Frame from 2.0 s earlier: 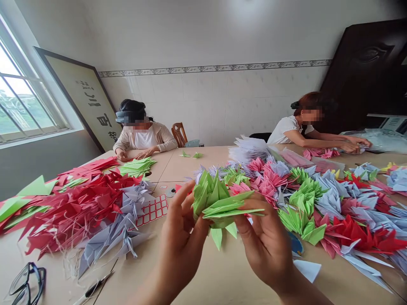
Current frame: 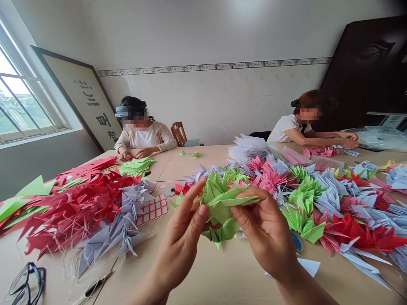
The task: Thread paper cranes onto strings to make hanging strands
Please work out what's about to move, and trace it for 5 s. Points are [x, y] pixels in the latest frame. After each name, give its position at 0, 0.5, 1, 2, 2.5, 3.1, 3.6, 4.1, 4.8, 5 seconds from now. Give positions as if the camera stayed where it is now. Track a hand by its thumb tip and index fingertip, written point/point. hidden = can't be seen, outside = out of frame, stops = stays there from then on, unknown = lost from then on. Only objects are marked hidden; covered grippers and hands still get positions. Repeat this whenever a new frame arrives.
bunch of green paper cranes: [223, 205] [215, 207] [213, 207] [209, 228] [215, 213] [216, 202] [228, 215] [237, 199] stops
left hand: [204, 206]/[204, 180] [201, 201]/[200, 178] [205, 199]/[208, 186] [194, 201]/[194, 191] [205, 214]/[209, 196] [214, 220]/[212, 193] [216, 229]/[219, 194] [220, 241]/[214, 209] [204, 206]/[207, 189] [200, 205]/[204, 189]
right hand: [235, 206]/[237, 203] [232, 219]/[228, 219] [231, 221]/[224, 219] [230, 259]/[216, 254] [231, 228]/[221, 222] [228, 217]/[239, 178] [222, 226]/[219, 196] [241, 194]/[231, 187] [247, 187]/[235, 186] [249, 188]/[234, 190]

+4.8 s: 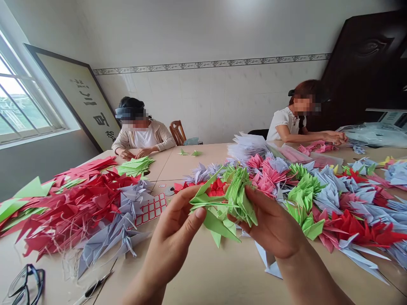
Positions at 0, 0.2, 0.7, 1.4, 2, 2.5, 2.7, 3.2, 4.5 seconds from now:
bunch of green paper cranes: [235, 197] [237, 198] [238, 196] [241, 203] [221, 229] [217, 232] [215, 231] [213, 236] [217, 236]
left hand: [202, 206]/[205, 188] [198, 205]/[202, 188] [200, 213]/[200, 185] [208, 218]/[207, 210] [195, 212]/[184, 206] [202, 213]/[185, 205] [201, 214]/[187, 202] [196, 205]/[188, 195] [197, 207]/[214, 210]
right hand: [246, 186]/[233, 185] [248, 187]/[232, 189] [251, 187]/[241, 181] [253, 191]/[240, 190] [238, 251]/[225, 229] [219, 259]/[210, 238] [217, 254]/[208, 236] [220, 265]/[212, 242] [222, 241]/[222, 223]

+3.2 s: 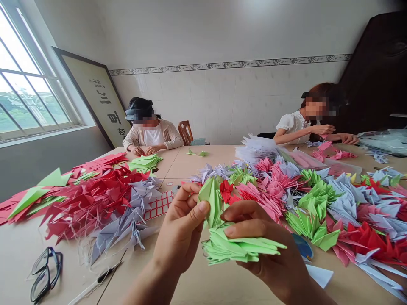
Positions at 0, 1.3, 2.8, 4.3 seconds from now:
bunch of green paper cranes: [228, 234] [231, 234] [237, 224] [253, 212]
left hand: [210, 202]/[202, 193] [211, 205]/[226, 209] [240, 234]/[241, 229] [215, 215]/[228, 189]
right hand: [234, 262]/[227, 238] [235, 239]/[236, 221] [243, 220]/[255, 237] [260, 221]/[262, 223]

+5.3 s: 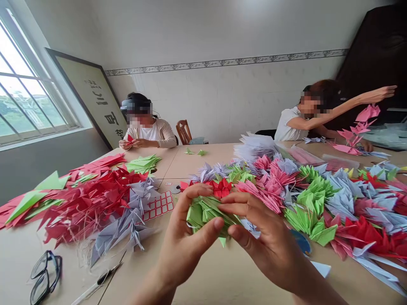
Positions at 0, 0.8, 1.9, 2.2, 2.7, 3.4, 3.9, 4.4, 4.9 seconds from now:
bunch of green paper cranes: [210, 214] [221, 228] [222, 235] [221, 234] [223, 240] [230, 207] [229, 215] [229, 218] [226, 216]
left hand: [218, 217]/[208, 194] [230, 240]/[228, 200] [227, 248]/[226, 204] [228, 246]/[226, 202] [233, 259]/[226, 213] [225, 218]/[219, 202] [222, 221]/[219, 220] [218, 220]/[221, 196] [204, 208]/[198, 181]
right hand: [226, 230]/[218, 209] [235, 223]/[228, 202] [242, 226]/[229, 212] [238, 229]/[226, 213] [241, 239]/[221, 199] [230, 219]/[228, 202] [227, 221]/[241, 228] [235, 233]/[232, 223] [228, 233]/[224, 219]

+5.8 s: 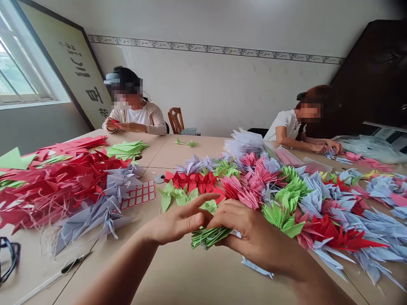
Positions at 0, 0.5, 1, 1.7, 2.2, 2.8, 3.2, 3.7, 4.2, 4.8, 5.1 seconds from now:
bunch of green paper cranes: [211, 236] [195, 214] [182, 169] [181, 168] [177, 163] [182, 169] [178, 169] [176, 180] [174, 174] stops
left hand: [205, 211]/[222, 198] [194, 221]/[197, 218] [183, 175]/[191, 165] [182, 165]/[185, 163] [177, 162]/[179, 159] [177, 167]/[188, 164] [174, 165]/[180, 159] [170, 160]/[183, 159] [171, 167]/[185, 159] [176, 169]/[184, 160] [172, 168]/[180, 162]
right hand: [214, 238]/[206, 240] [209, 218]/[202, 199] [191, 175]/[191, 177] [225, 165]/[224, 175] [239, 177]/[238, 175] [191, 181]/[193, 186] [193, 183]/[189, 180] [189, 193]/[183, 191] [189, 188]/[184, 184] [188, 193]/[193, 173] [187, 189]/[186, 181]

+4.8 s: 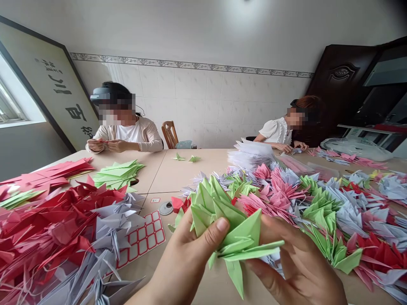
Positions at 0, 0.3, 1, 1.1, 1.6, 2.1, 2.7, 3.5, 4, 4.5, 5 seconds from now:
bunch of green paper cranes: [226, 223] [230, 228] [220, 237] [217, 236] [220, 239] [241, 213] [225, 213] [229, 230] [241, 236] [237, 233] [247, 240]
left hand: [224, 216]/[227, 197] [225, 221]/[225, 203] [205, 196]/[224, 207] [203, 195]/[223, 206] [198, 194]/[219, 204] [206, 190]/[226, 187] [222, 213]/[220, 230] [218, 205]/[223, 198] [237, 229]/[245, 209] [232, 226]/[241, 207] [212, 208]/[247, 210]
right hand: [251, 257]/[257, 222] [261, 259]/[251, 240] outside/[244, 294] unknown

